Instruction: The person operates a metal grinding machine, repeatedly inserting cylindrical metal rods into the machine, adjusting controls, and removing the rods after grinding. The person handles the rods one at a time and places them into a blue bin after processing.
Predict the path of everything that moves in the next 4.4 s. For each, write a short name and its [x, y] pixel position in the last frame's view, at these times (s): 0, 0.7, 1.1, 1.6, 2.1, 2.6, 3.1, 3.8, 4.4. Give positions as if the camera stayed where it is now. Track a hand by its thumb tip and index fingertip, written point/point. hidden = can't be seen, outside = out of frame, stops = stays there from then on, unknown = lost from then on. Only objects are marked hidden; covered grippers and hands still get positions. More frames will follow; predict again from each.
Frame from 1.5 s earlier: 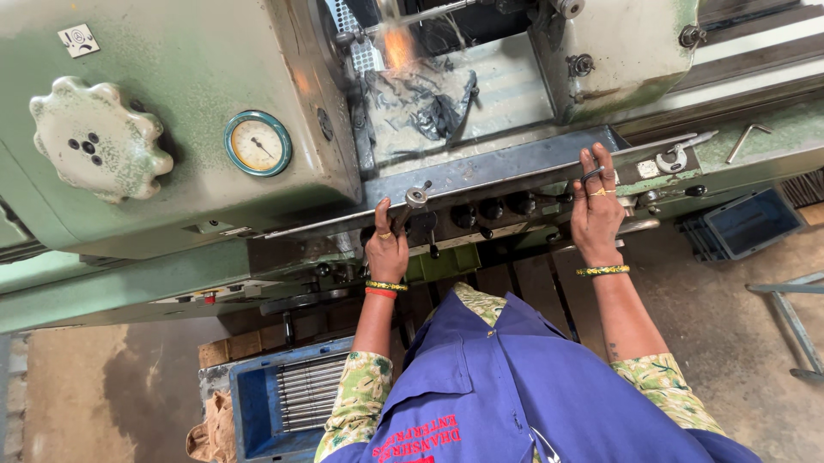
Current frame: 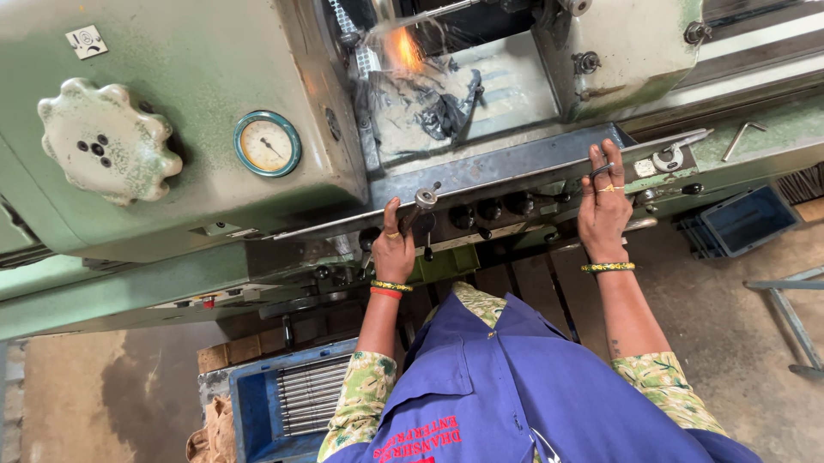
ring-shaped metal driving clamp: [426, 198] [421, 195] [417, 197] [415, 196] stops

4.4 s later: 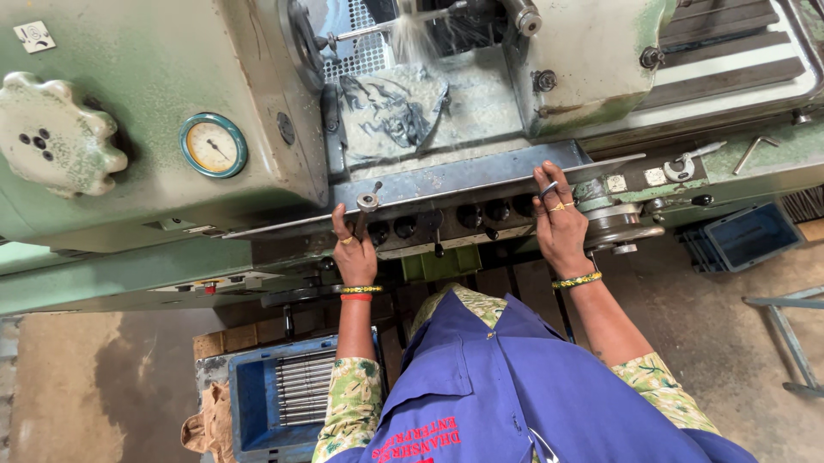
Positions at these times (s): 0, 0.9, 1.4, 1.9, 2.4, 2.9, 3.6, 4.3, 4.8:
ring-shaped metal driving clamp: [367, 202] [373, 203] [377, 205] [381, 207] [384, 208] [387, 209] [385, 209] [382, 206] [379, 204]

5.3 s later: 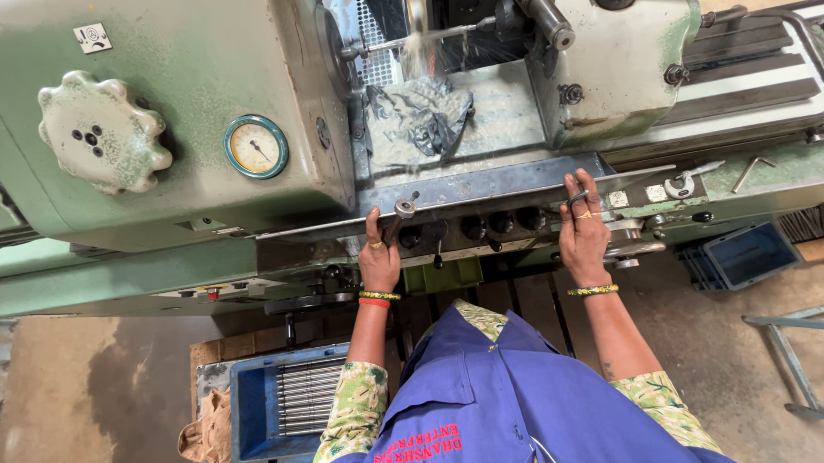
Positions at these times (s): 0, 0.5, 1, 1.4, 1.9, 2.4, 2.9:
steel rod: [391, 230] [390, 230] [338, 271] [341, 365] [348, 384] [299, 384] [379, 219]
ring-shaped metal driving clamp: [404, 208] [402, 206] [323, 239] [267, 346] [291, 359] [227, 384] [281, 179]
small dark hex key: [577, 197] [575, 199] hidden hidden hidden hidden [500, 202]
left hand: [389, 240]/[370, 209] [387, 239]/[367, 207] [345, 273]/[351, 268] [305, 357]/[317, 348] [320, 371]/[330, 360] [287, 367]/[290, 349] [354, 212]/[367, 196]
right hand: [566, 203]/[566, 176] [563, 205]/[565, 178] [497, 279]/[485, 272] [375, 269]/[380, 259] [358, 290]/[355, 277] [302, 304]/[296, 295] [507, 219]/[497, 216]

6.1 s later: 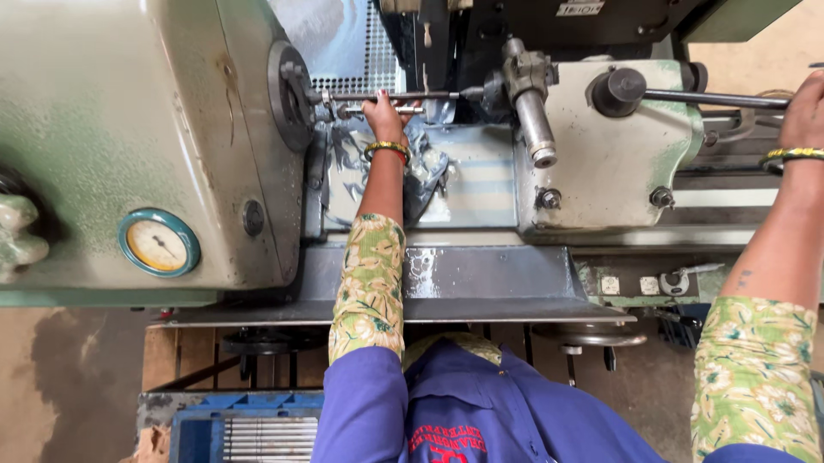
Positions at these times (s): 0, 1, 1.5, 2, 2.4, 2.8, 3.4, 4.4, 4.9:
steel rod: [384, 111] [380, 108] [318, 131] [220, 318] [279, 307] [264, 327] [349, 403] [335, 393] [263, 385]
steel rod: [390, 96] [386, 92] [357, 106] hidden hidden hidden hidden hidden hidden
ring-shaped metal driving clamp: [327, 98] [323, 94] [292, 111] hidden hidden hidden hidden hidden hidden
ring-shaped metal driving clamp: [341, 112] [335, 108] [252, 198] [174, 284] [222, 299] [249, 303] [307, 364] [313, 363] [276, 331]
small dark hex key: hidden hidden hidden [440, 383] [468, 398] [443, 359] [343, 356] [345, 354] [338, 355]
long tailstock lever with black knob: [727, 99] [734, 86] [663, 87] hidden hidden hidden hidden hidden hidden
left hand: [382, 86]/[383, 93] [380, 85]/[383, 90] [349, 174]/[341, 156] [223, 300]/[230, 297] [270, 288]/[276, 286] [270, 332]/[262, 322] [328, 356]/[333, 357] [309, 357]/[336, 359] [250, 382]/[281, 367]
right hand: outside/[802, 25] [818, 55]/[799, 42] [685, 179]/[677, 160] [443, 386]/[430, 377] [467, 404]/[463, 396] [442, 368]/[449, 358] [361, 345]/[353, 362] [356, 351]/[360, 345] [318, 325]/[317, 320]

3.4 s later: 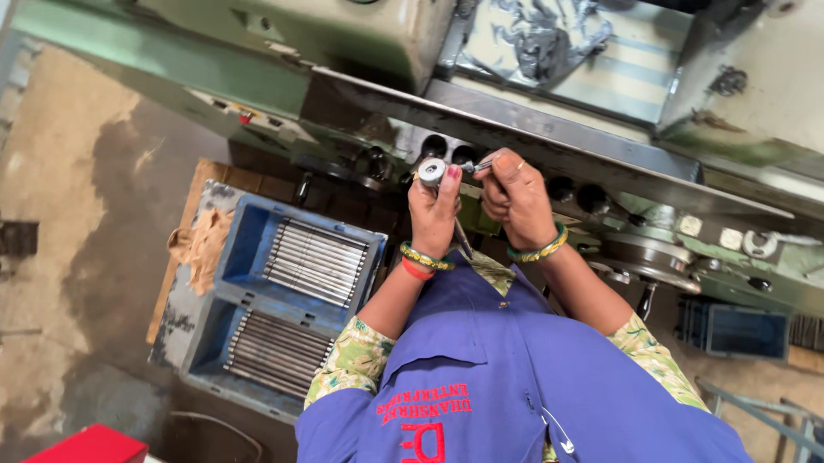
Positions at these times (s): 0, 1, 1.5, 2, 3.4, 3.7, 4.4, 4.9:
steel rod: [453, 225] [452, 204] [381, 178] [181, 250] hidden hidden hidden hidden
steel rod: hidden hidden hidden hidden hidden [241, 326] [394, 271] [446, 252]
ring-shaped metal driving clamp: [431, 171] [448, 164] [436, 115] [407, 186] [379, 210] [386, 206] [436, 189] [498, 196]
small dark hex key: [479, 167] [483, 165] [455, 179] [434, 190] [402, 211] [412, 209] [483, 200] [534, 230]
left hand: [453, 171]/[452, 178] [447, 156]/[461, 175] [379, 163]/[404, 167] [174, 241]/[190, 230] [227, 303]/[219, 296] [215, 304]/[205, 298] [426, 204]/[436, 155] [484, 204]/[503, 176]
right hand: [504, 158]/[484, 178] [500, 161]/[498, 162] [463, 131]/[469, 122] [426, 193]/[430, 187] [393, 214]/[394, 205] [404, 212]/[405, 202] [469, 202]/[477, 189] [513, 222]/[535, 214]

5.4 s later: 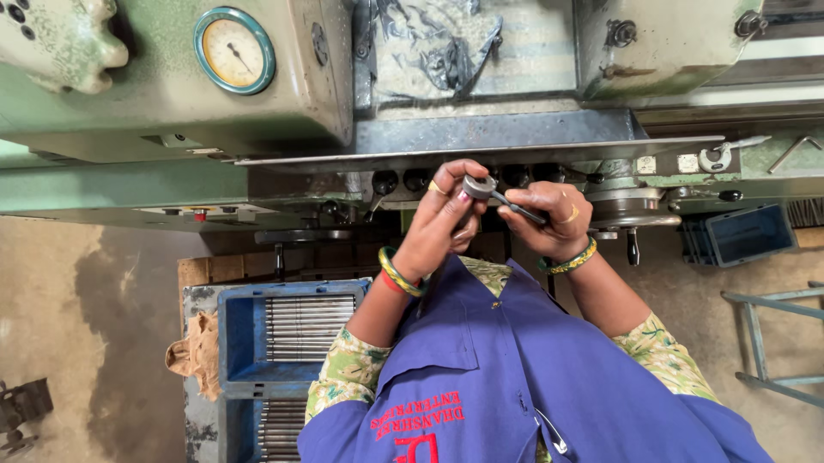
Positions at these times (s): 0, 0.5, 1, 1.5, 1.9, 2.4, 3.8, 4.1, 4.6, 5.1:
steel rod: [451, 238] [483, 223] [509, 214] [506, 239] [503, 226] [423, 193] [383, 142] [386, 142] [387, 144] [389, 150]
ring-shaped metal driving clamp: [479, 186] [503, 186] [519, 182] [519, 224] [548, 201] [453, 138] [417, 88] [419, 92] [426, 97] [435, 103]
small dark hex key: [520, 210] [547, 196] [550, 183] [536, 233] [551, 207] [573, 171] [584, 124] [583, 118] [587, 117] [591, 115]
left hand: [468, 192]/[481, 169] [495, 194]/[504, 170] [529, 196]/[528, 162] [507, 239]/[509, 210] [510, 243]/[509, 205] [432, 207]/[435, 202] [389, 147]/[379, 144] [389, 148]/[382, 142] [388, 150]/[383, 141] [389, 157]/[385, 141]
right hand: [500, 208]/[518, 194] [560, 205]/[534, 189] [573, 179]/[549, 203] [539, 205]/[540, 240] [587, 184]/[568, 197] [585, 181]/[555, 186] [567, 114]/[586, 131] stops

